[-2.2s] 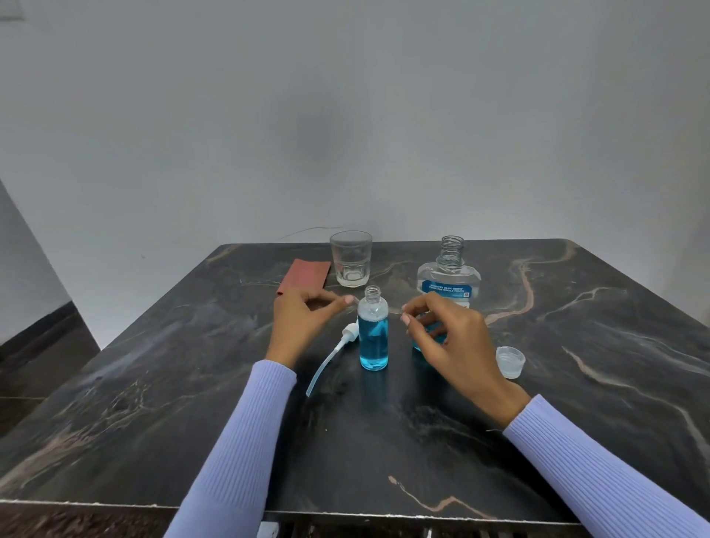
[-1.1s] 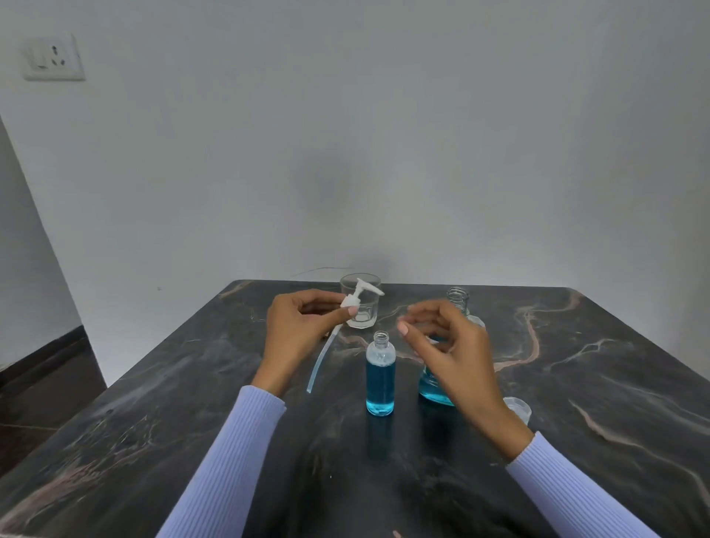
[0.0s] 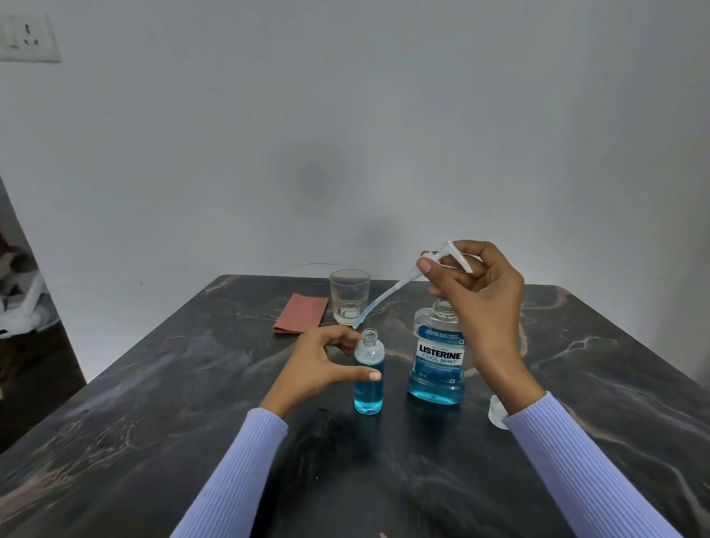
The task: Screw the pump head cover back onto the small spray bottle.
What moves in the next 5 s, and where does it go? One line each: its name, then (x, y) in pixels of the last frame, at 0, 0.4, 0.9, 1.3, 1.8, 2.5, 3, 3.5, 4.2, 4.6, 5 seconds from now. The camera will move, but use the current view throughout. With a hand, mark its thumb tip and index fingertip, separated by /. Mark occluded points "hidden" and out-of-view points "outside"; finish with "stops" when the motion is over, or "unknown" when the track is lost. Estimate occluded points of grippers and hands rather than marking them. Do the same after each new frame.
white pump head with tube: (426, 264) (432, 263) (393, 295) (365, 333) stops
right hand: (424, 262)/(447, 245) (431, 257)/(454, 239) (383, 300)/(401, 277) (356, 345)/(364, 307) (361, 347)/(384, 289) (362, 344)/(385, 291) (358, 346)/(390, 289) (360, 341)/(383, 291) (359, 345)/(384, 301) (361, 342)/(381, 304) (361, 341)/(380, 308)

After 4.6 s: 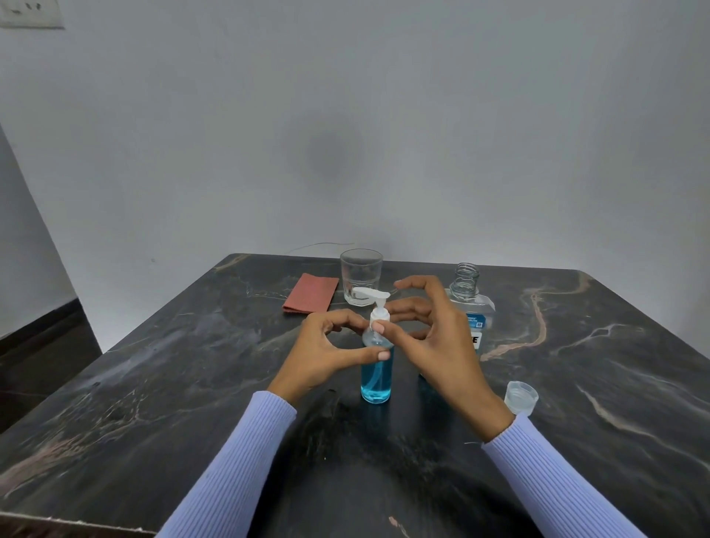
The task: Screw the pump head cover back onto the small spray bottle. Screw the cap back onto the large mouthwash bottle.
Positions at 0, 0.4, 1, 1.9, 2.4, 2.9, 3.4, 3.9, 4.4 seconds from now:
large Listerine mouthwash bottle: (463, 327) (463, 327) (463, 327) (463, 327) (462, 334) (475, 338) stops
translucent mouthwash cap: (520, 398) (520, 398) (520, 398) (533, 404) (524, 327) (515, 242) (502, 259) (501, 259) (499, 265)
left hand: (385, 352)/(380, 330) (387, 350)/(382, 330) (387, 345)/(371, 307) (465, 354)/(447, 296) (461, 316)/(447, 283) (478, 320)/(464, 292) (473, 325)/(459, 290) stops
right hand: (373, 322)/(395, 283) (373, 322)/(394, 288) (389, 315)/(403, 292) (513, 414)/(521, 363) (508, 324)/(511, 299) (506, 246)/(514, 224) (491, 265)/(506, 248) (490, 270)/(507, 247) (480, 275)/(507, 246)

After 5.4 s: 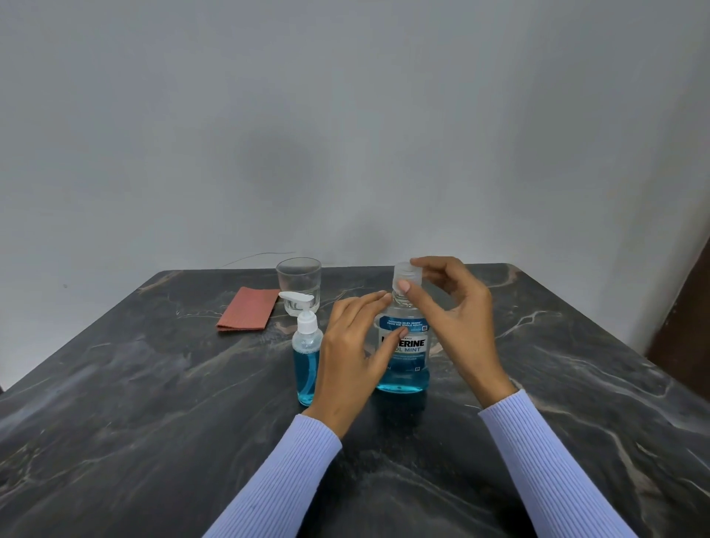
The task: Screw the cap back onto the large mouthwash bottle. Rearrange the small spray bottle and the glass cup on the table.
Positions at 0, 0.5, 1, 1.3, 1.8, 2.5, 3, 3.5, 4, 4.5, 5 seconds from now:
large Listerine mouthwash bottle: (404, 341) (404, 342) (406, 343) (406, 341) (421, 337) (438, 332) stops
translucent mouthwash cap: (407, 278) (408, 280) (409, 281) (409, 280) (424, 277) (445, 275) stops
clear glass cup: (300, 285) (300, 285) (300, 285) (300, 285) (300, 285) (300, 285) (300, 285) (300, 285) (303, 288) (349, 333) (369, 362)
left hand: (402, 330)/(388, 296) (402, 331)/(388, 296) (403, 331)/(389, 297) (404, 333)/(389, 295) (416, 332)/(397, 299) (360, 329)/(349, 309) (245, 309)/(241, 300) (266, 318)/(265, 311) (265, 317)/(264, 309) (267, 314)/(264, 303) (278, 318)/(282, 311)
right hand: (402, 283)/(412, 261) (413, 283)/(415, 269) (411, 286)/(413, 269) (410, 287)/(416, 256) (451, 342)/(453, 327) (398, 365)/(399, 362) (335, 321)/(342, 307) (303, 302)/(328, 277) (301, 297)/(320, 281) (338, 352)/(367, 316) (359, 392)/(386, 343)

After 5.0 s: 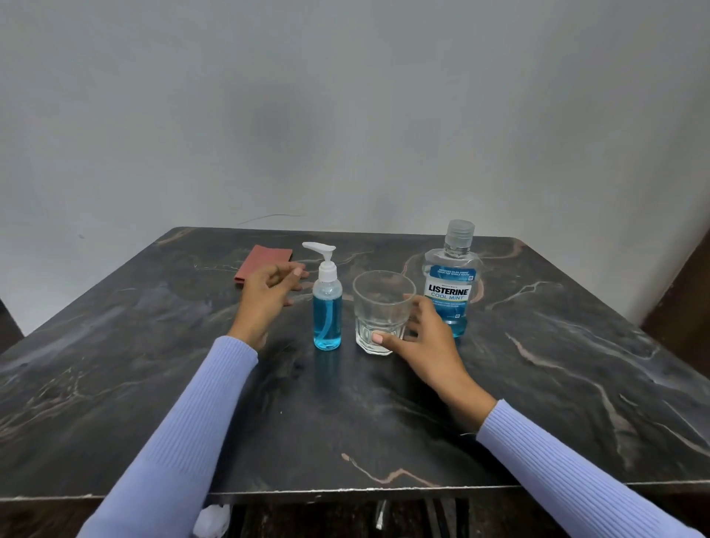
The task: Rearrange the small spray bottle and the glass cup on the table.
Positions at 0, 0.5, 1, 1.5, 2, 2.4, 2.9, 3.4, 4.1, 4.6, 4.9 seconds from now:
white pump head with tube: (327, 268) (328, 268) (299, 243) (357, 254) (429, 284) (415, 287) (400, 280) (400, 291) (395, 292) stops
small clear bottle of blue liquid: (326, 315) (327, 316) (301, 297) (352, 317) (421, 334) (414, 337) (424, 333) (426, 342) stops
clear glass cup: (383, 312) (381, 311) (355, 307) (355, 307) (355, 307) (358, 317) stops
left hand: (298, 270)/(301, 264) (333, 307)/(332, 282) (306, 278)/(303, 258) (356, 294)/(353, 278) (362, 328)/(346, 275) (357, 332)/(347, 287) stops
right hand: (371, 339)/(398, 298) (374, 335)/(395, 297) (353, 327)/(380, 282) (337, 316)/(357, 256) (410, 333)/(444, 245) (393, 340)/(411, 259) (399, 332)/(382, 260) (400, 341)/(383, 272) (395, 341)/(379, 277) stops

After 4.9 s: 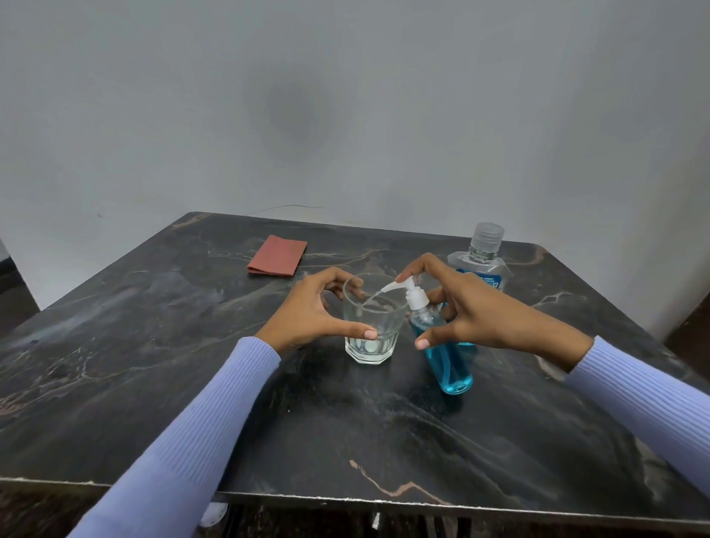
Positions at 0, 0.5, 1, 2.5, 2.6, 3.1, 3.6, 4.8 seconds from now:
white pump head with tube: (416, 296) (457, 300) (429, 283) (379, 211) stops
small clear bottle of blue liquid: (442, 349) (443, 350) (419, 331) (374, 247) stops
large Listerine mouthwash bottle: (476, 287) (476, 287) (476, 287) (476, 287) (476, 287) (476, 287) (436, 270) (421, 234)
translucent mouthwash cap: (486, 240) (486, 240) (486, 240) (486, 240) (486, 240) (486, 240) (486, 240) (430, 189)
clear glass cup: (373, 318) (374, 319) (361, 307) (337, 241) stops
left hand: (376, 331)/(364, 287) (382, 338)/(365, 285) (373, 321)/(351, 278) (313, 254)/(302, 240) (310, 262)/(305, 252) (323, 291)/(324, 283) (320, 287)/(323, 279) (314, 281)/(315, 272)
right hand: (412, 344)/(401, 280) (430, 352)/(456, 284) (404, 325)/(424, 291) (373, 260)/(389, 238) (370, 280)/(379, 257) (456, 341)/(494, 312) (414, 292)/(452, 266) (408, 254)/(440, 241)

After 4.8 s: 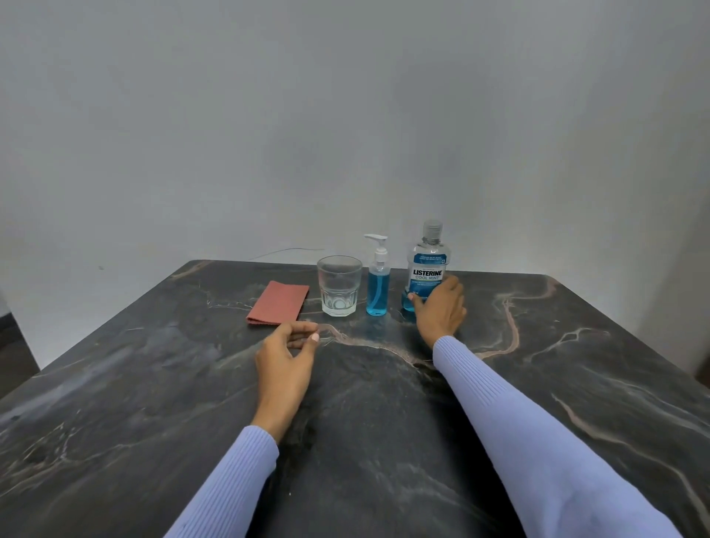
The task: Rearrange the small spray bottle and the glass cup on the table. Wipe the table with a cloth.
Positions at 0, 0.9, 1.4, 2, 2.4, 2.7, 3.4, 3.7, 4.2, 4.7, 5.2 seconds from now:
folded pink cloth: (278, 304) (275, 302) (281, 287) (404, 435) (337, 477) (310, 416) (454, 515) (359, 524) (294, 415) (471, 398) (415, 486)
left hand: (316, 333)/(317, 324) (235, 322)/(238, 313) (241, 324)/(244, 316) (278, 357)/(282, 350) (231, 469)/(248, 451) (243, 486)/(257, 456) (249, 490)/(256, 468) (245, 487)/(257, 466) (255, 476)/(270, 437) (272, 469)/(281, 446) (275, 468)/(282, 447)
right hand: (414, 296)/(446, 280) (259, 320)/(275, 310) (295, 284)/(287, 288) (428, 442)/(387, 406) (326, 521)/(298, 461) (298, 442)/(285, 400) (454, 522)/(410, 485) outside/(315, 513) (284, 437)/(267, 404) (448, 411)/(450, 379) (417, 511)/(383, 470)

